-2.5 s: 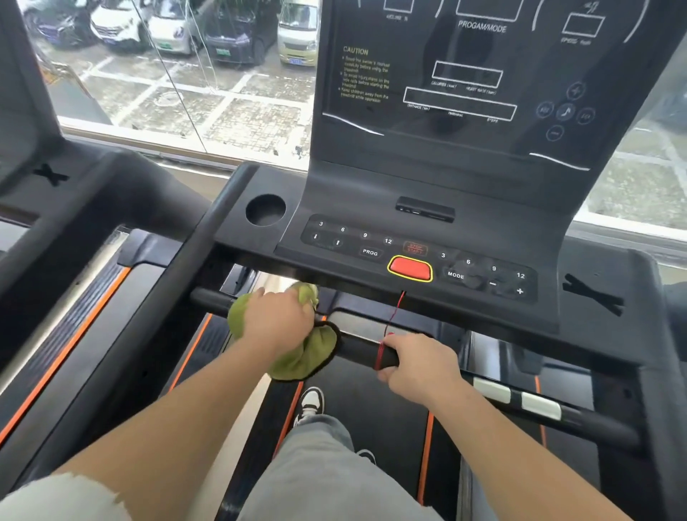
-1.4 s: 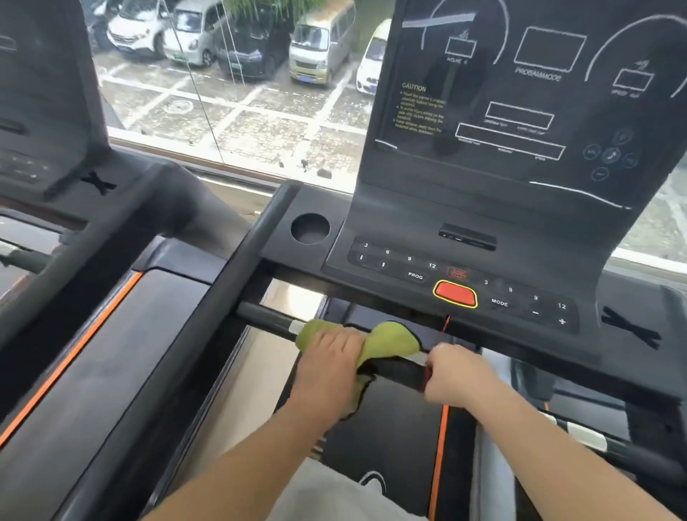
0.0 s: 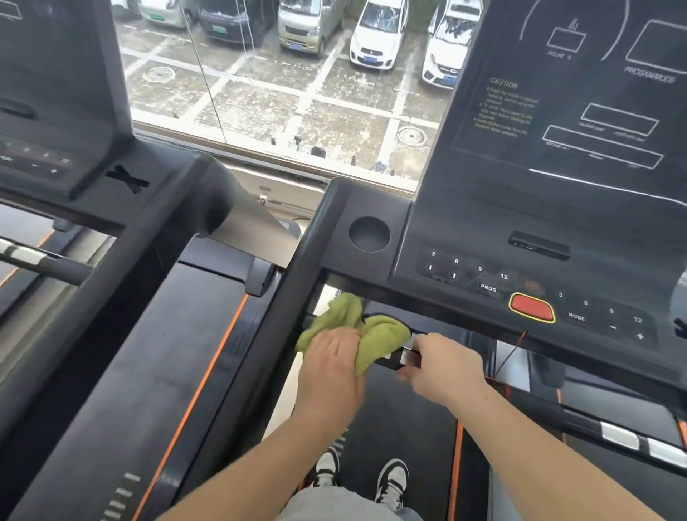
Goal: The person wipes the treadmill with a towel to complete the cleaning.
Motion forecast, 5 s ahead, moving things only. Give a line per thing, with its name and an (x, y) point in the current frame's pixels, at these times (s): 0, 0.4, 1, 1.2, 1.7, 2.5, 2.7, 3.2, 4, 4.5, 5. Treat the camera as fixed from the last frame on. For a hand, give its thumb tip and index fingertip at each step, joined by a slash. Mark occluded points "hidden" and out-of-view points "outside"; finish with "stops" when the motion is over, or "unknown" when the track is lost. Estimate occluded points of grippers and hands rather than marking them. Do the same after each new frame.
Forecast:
green towel with black trim: (357, 331) (344, 406) (378, 392) (353, 364) (436, 401) (408, 360) (420, 364) (459, 360) (579, 415) (596, 419) (598, 421)
left hand: (357, 367)/(360, 354) (323, 359)/(332, 374) (356, 360)/(361, 354) (367, 360)/(354, 359) (426, 374)/(427, 367) (468, 370)/(448, 360) (489, 360)/(469, 362) (455, 357)/(450, 358) (575, 425)/(546, 408) (644, 425)/(597, 408) (638, 426)/(588, 411)
right hand: (398, 367)/(413, 359) (393, 369)/(415, 363) (477, 410)/(494, 368) (497, 410)/(500, 392) (517, 411)/(502, 381) (530, 416)/(527, 396) (557, 419)/(547, 403) (559, 415)/(550, 389) (681, 478)/(666, 438) outside outside

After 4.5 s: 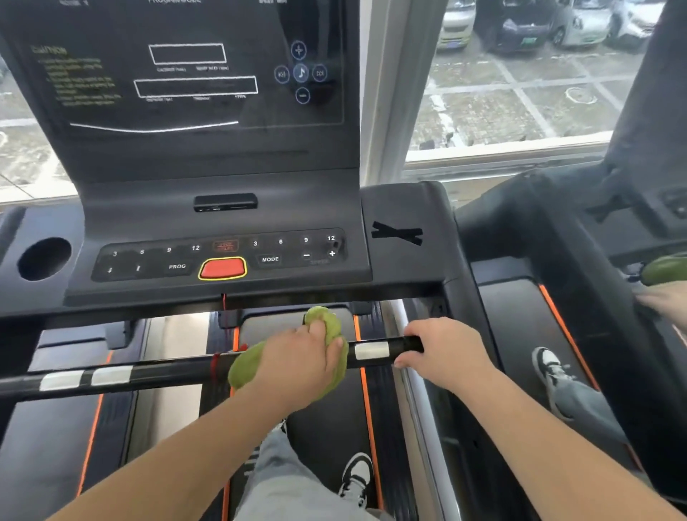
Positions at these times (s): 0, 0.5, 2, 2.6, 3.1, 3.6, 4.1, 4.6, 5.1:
green towel with black trim: (306, 349) (305, 350) (403, 371) (309, 353) (305, 366) (354, 380) (356, 370) (341, 361) (262, 369)
left hand: (339, 336)/(318, 336) (330, 341)/(309, 343) (435, 369)/(425, 345) (273, 386)/(280, 347) (260, 405)/(274, 353) (318, 412)/(325, 347) (307, 385)/(325, 330) (333, 389)/(320, 329) (212, 367)/(217, 326)
right hand: (391, 356)/(404, 344) (392, 353)/(401, 339) (466, 346)/(486, 348) (411, 363)/(411, 329) (408, 356)/(409, 338) (412, 350)/(411, 337) (407, 354)/(407, 334) (410, 354)/(413, 344) (394, 361)/(398, 337)

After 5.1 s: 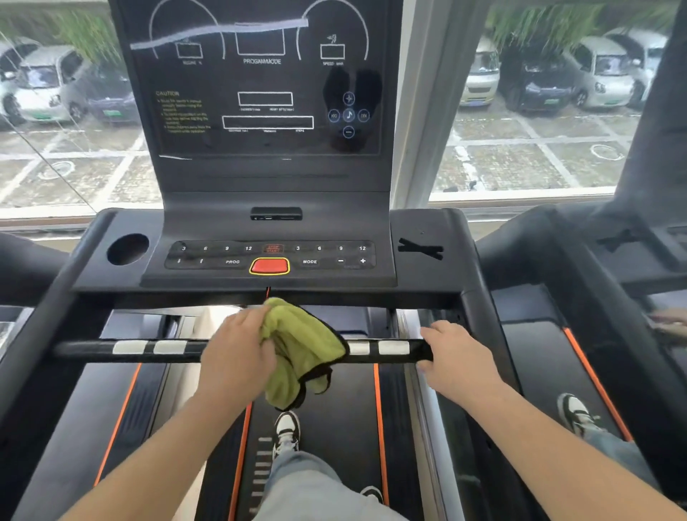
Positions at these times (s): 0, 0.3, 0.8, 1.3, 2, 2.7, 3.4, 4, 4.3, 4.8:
green towel with black trim: (298, 349) (285, 345) (359, 361) (441, 356) (443, 351) (295, 391) (315, 376) (322, 381) (431, 411) (434, 383)
left hand: (258, 341)/(265, 308) (284, 362)/(281, 328) (323, 361)/(336, 328) (454, 352)/(438, 333) (447, 352)/(442, 350) (279, 367)/(290, 359) (310, 355)/(311, 356) (324, 383)/(323, 369) (403, 378)/(415, 378) (416, 371)/(428, 368)
right hand: (414, 357)/(419, 337) (407, 350)/(415, 345) (463, 352)/(469, 322) (487, 370)/(510, 357) (487, 369)/(509, 356) (402, 357)/(411, 349) (408, 344)/(411, 349) (412, 344)/(415, 349) (445, 345)/(432, 334) (487, 360)/(505, 362)

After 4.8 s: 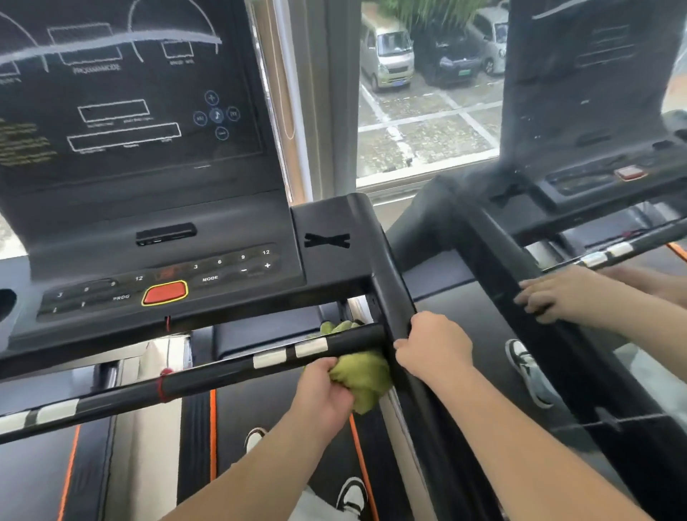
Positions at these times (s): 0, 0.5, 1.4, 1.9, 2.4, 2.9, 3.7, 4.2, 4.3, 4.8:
green towel with black trim: (359, 372) (345, 344) (368, 302) (335, 369) (273, 244) (326, 237) (336, 238) (335, 234) (334, 235) (347, 251)
left hand: (339, 365)/(352, 358) (327, 317)/(333, 313) (363, 333)/(367, 326) (318, 294)/(328, 303) (285, 229)/(280, 229) (348, 237)/(329, 209) (346, 210)/(330, 188) (351, 226)/(332, 192) (353, 228)/(332, 194) (354, 283)/(349, 244)
right hand: (398, 338)/(413, 336) (406, 337)/(416, 324) (405, 330)/(413, 320) (385, 310)/(412, 310) (360, 235)/(372, 221) (371, 232)/(374, 226) (363, 232)/(376, 227) (364, 228)/(374, 224) (365, 228)/(375, 223) (363, 231)/(370, 232)

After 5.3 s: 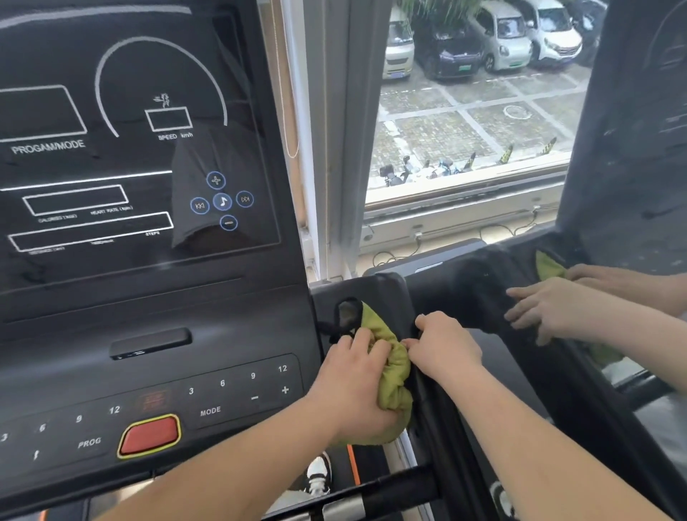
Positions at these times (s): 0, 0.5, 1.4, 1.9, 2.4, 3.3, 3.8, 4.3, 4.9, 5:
green towel with black trim: (386, 371) (411, 377) (345, 332) (386, 325) (378, 342) (387, 323) (382, 342) (388, 299) (400, 387) (395, 399)
left hand: (406, 408)/(388, 358) (406, 425)/(404, 372) (367, 329)/(350, 318) (409, 327)/(392, 280) (392, 352)/(377, 304) (398, 312)/(376, 272) (390, 345)/(372, 298) (402, 276)/(377, 273) (406, 428)/(398, 361) (396, 450)/(395, 380)
right hand: (406, 338)/(414, 334) (418, 338)/(414, 323) (404, 340)/(417, 329) (413, 336)/(415, 321) (404, 340)/(415, 329) (409, 334)/(414, 316) (405, 338)/(416, 317) (402, 341)/(414, 343) (447, 382)/(446, 359) (440, 391)/(445, 368)

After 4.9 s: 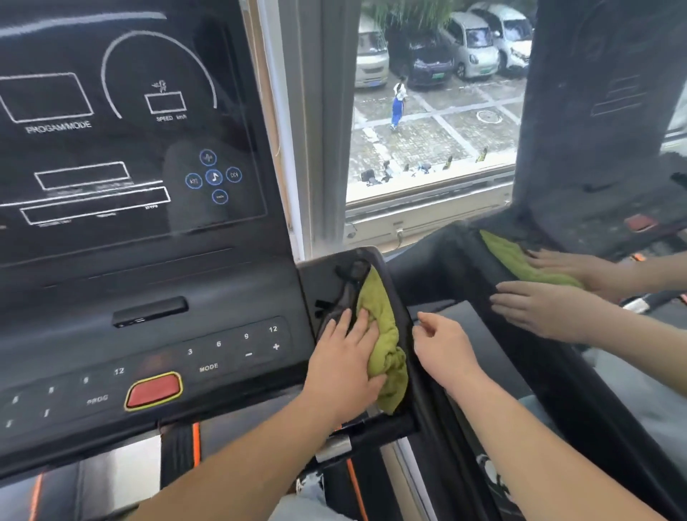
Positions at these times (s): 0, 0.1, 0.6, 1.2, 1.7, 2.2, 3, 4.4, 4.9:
green towel with black trim: (378, 338) (374, 349) (350, 342) (351, 307) (361, 291) (377, 302) (418, 373) (441, 405) (457, 460)
left hand: (384, 372)/(376, 317) (376, 392)/(374, 333) (342, 387)/(350, 334) (358, 300)/(341, 272) (372, 300)/(360, 251) (385, 292)/(406, 274) (428, 361)/(417, 353) (456, 401)/(464, 379) (461, 454)/(468, 447)
right hand: (418, 331)/(418, 315) (412, 338)/(417, 322) (418, 381)/(429, 355) (401, 330)/(409, 309) (398, 345)/(407, 313) (455, 369)/(429, 340) (444, 427)/(450, 412) outside outside

